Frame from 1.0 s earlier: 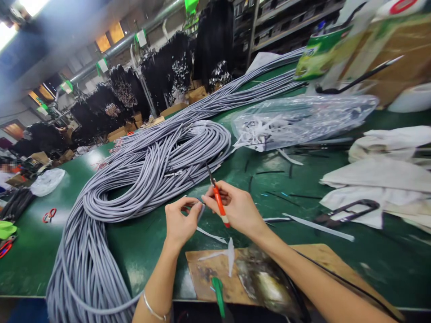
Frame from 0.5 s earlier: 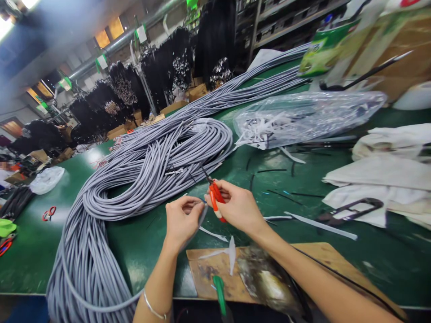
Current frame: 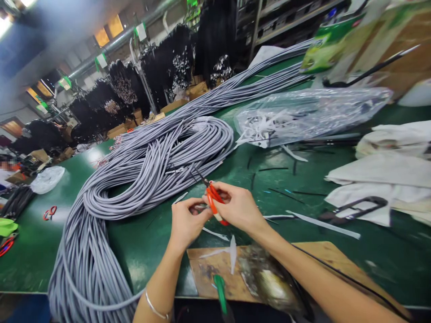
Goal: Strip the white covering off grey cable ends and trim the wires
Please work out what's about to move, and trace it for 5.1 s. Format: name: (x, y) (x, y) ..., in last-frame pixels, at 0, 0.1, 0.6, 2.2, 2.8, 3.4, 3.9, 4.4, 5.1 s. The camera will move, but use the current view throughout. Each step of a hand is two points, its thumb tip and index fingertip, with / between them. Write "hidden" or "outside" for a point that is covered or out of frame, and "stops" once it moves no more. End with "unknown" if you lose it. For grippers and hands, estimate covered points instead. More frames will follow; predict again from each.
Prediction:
red-handled scissors: (212, 196) (217, 195) (216, 192) (219, 191) (245, 184) (282, 192) stops
grey cable: (199, 209) (197, 210) (198, 227) (202, 226) (195, 242) (166, 272) hidden hidden hidden
grey cable: hidden hidden hidden hidden hidden hidden hidden (126, 200) (61, 271)
short thin black tube: hidden hidden hidden hidden (224, 205) (221, 205) (225, 209) (207, 203) (210, 204)
left hand: (213, 210)/(214, 206) (210, 205)/(214, 207) (190, 188)/(191, 204) (197, 200)/(200, 218) (163, 209)/(167, 207) (149, 307)/(149, 313) (92, 311)/(99, 302) (126, 200)/(127, 200) (32, 309)/(40, 295)
right hand: (201, 196)/(207, 197) (200, 195)/(207, 195) (197, 198)/(209, 194) (204, 193)/(210, 194) (240, 185)/(246, 193) (228, 208)/(231, 210) (219, 195)/(214, 195) (207, 200)/(204, 202) (197, 205)/(200, 213)

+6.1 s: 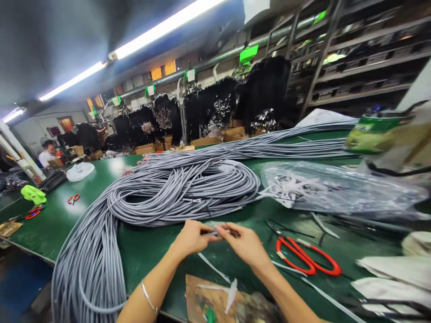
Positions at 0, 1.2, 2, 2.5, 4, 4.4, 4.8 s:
grey cable: (209, 233) (205, 226) (204, 232) (189, 211) (206, 226) (204, 221) (207, 219)
left hand: (214, 239)/(217, 237) (207, 224)/(215, 222) (213, 228)/(223, 228) (194, 214)/(199, 214) (212, 226)/(216, 225) (205, 224)/(209, 228) (214, 218)/(218, 223)
right hand: (211, 226)/(211, 231) (215, 226)/(215, 237) (220, 227)/(215, 233) (212, 233)/(208, 243) (221, 226)/(219, 237) (214, 237)/(209, 246) (221, 223)/(220, 233)

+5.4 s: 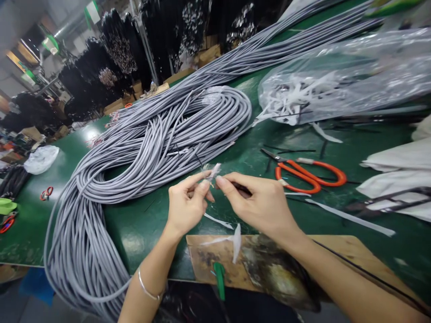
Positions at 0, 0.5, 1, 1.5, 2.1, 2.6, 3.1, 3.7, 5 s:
grey cable: (203, 181) (201, 181) (204, 184) (206, 182) (211, 183) (201, 183) (202, 181) (195, 177) (221, 189)
short thin black tube: (242, 188) (241, 190) (239, 193) (243, 187) (239, 177) hidden hidden hidden hidden
left hand: (212, 179)/(214, 172) (211, 179)/(213, 174) (206, 184)/(213, 177) (210, 178)/(205, 181) (218, 183)/(221, 186) (206, 182)/(210, 178) (199, 182)/(209, 178) (193, 179)/(202, 178) (232, 187)/(224, 198)
right hand: (217, 179)/(219, 194) (213, 180)/(218, 196) (211, 185)/(214, 200) (217, 179)/(214, 178) (222, 177)/(220, 184) (224, 172)/(226, 178) (226, 172)/(228, 179) (206, 189)/(216, 188) (218, 168)/(219, 173)

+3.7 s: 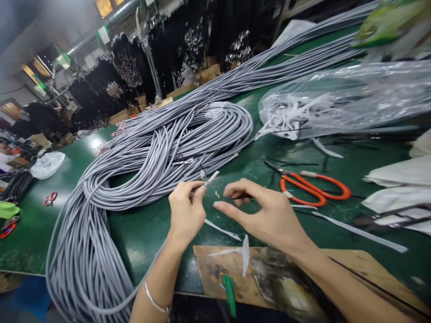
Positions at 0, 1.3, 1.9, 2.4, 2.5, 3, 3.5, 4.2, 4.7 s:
grey cable: (203, 186) (230, 199) (221, 195) (226, 196) (229, 194) (239, 207) (218, 211) (227, 197) (220, 196)
short thin black tube: hidden hidden (265, 189) (269, 188) (284, 188) (265, 190) (267, 218) (292, 207) (275, 212)
left hand: (201, 188)/(210, 187) (242, 196)/(233, 207) (230, 188)/(224, 205) (235, 192)/(228, 207) (233, 192)/(228, 208) (242, 202)/(237, 218) (226, 189)/(223, 204) (232, 197)/(211, 194) (231, 196)/(212, 198)
right hand: (215, 198)/(224, 197) (226, 177)/(227, 183) (219, 187)/(227, 193) (230, 180)/(230, 186) (237, 177)/(231, 176) (256, 173)/(245, 172) (234, 188)/(231, 199) (237, 186)/(234, 187) (234, 191)/(228, 180)

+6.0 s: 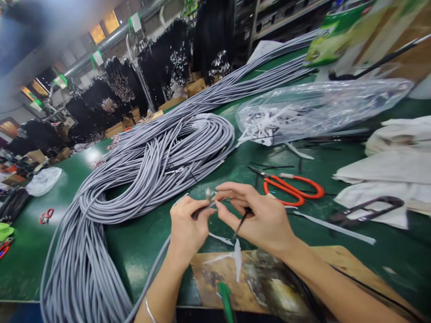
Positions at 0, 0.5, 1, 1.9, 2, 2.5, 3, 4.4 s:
grey cable: (201, 211) (218, 207) (213, 202) (200, 198) (207, 203) (205, 206) (190, 196) (195, 197)
short thin black tube: (240, 224) (284, 204) (257, 209) (244, 200) hidden hidden hidden (230, 200)
left hand: (212, 207)/(217, 206) (222, 206)/(225, 221) (216, 203)/(196, 203) (206, 198)/(213, 199) (209, 202)/(218, 207) (211, 206)/(218, 209) (194, 193)/(201, 188) (199, 199)/(207, 197)
right hand: (219, 201)/(214, 190) (226, 192)/(218, 182) (214, 205)/(206, 188) (213, 193)/(213, 199) (212, 191)/(213, 197) (208, 198)/(226, 213) (205, 198)/(208, 211) (205, 198)/(216, 209)

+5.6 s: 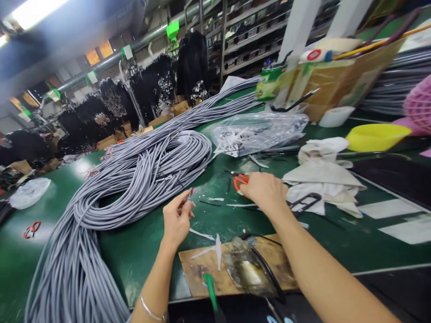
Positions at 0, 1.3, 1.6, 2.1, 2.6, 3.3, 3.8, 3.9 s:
red-handled scissors: (240, 181) (218, 195) (217, 200) (211, 203) (212, 198) (208, 209) stops
grey cable: (186, 199) (178, 207) (188, 201) (184, 203) (184, 201) (172, 196) stops
left hand: (190, 201)/(191, 191) (186, 202)/(189, 206) (194, 201)/(191, 197) (189, 199)/(190, 202) (191, 197)/(187, 200) (174, 199)/(177, 203) (175, 197)/(176, 195) (174, 196)/(174, 195)
right hand: (239, 184)/(238, 183) (194, 196)/(208, 200) (193, 199)/(206, 199) (190, 198)/(202, 200) (188, 198)/(202, 199) (192, 203)/(201, 206) (188, 202)/(204, 210) (188, 202)/(203, 210)

